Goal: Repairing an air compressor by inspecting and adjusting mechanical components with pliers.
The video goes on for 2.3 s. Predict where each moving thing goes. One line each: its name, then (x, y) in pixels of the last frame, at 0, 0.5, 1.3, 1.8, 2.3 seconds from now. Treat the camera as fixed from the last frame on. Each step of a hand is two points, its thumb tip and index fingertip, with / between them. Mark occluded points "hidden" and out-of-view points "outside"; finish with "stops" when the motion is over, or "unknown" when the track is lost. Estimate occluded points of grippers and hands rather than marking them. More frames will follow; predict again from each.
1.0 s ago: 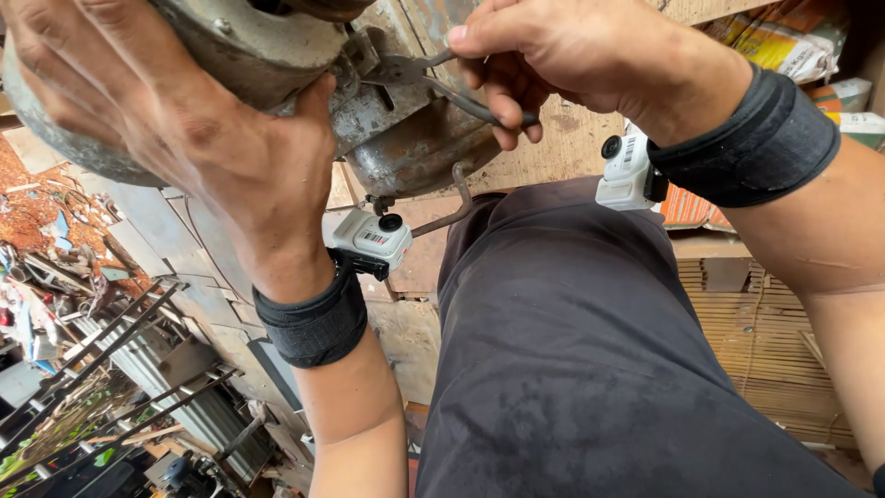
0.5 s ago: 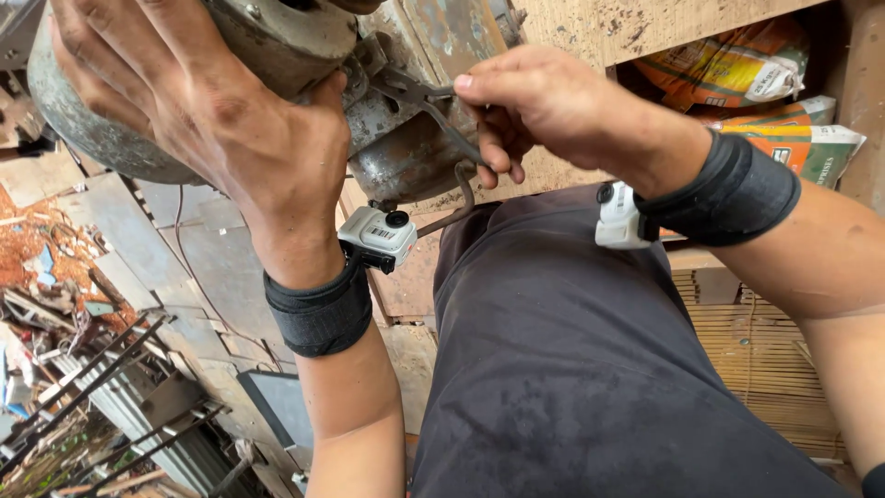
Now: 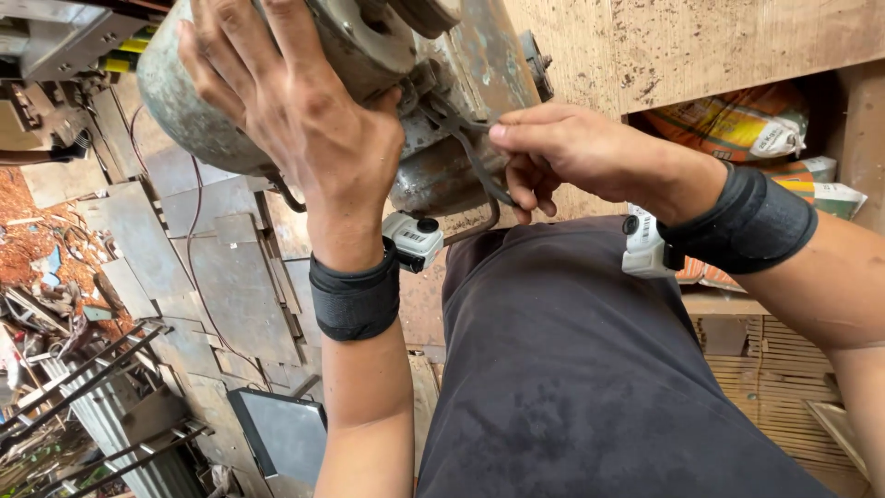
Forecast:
dark metal pliers: (458, 129) (474, 97) (547, 8) outside outside
left hand: (339, 89)/outside (399, 38)/outside (319, 57)/outside (301, 74)/outside (397, 29)/outside
right hand: (498, 118)/(514, 160) (506, 76)/(513, 122) (607, 39)/(599, 71) outside outside

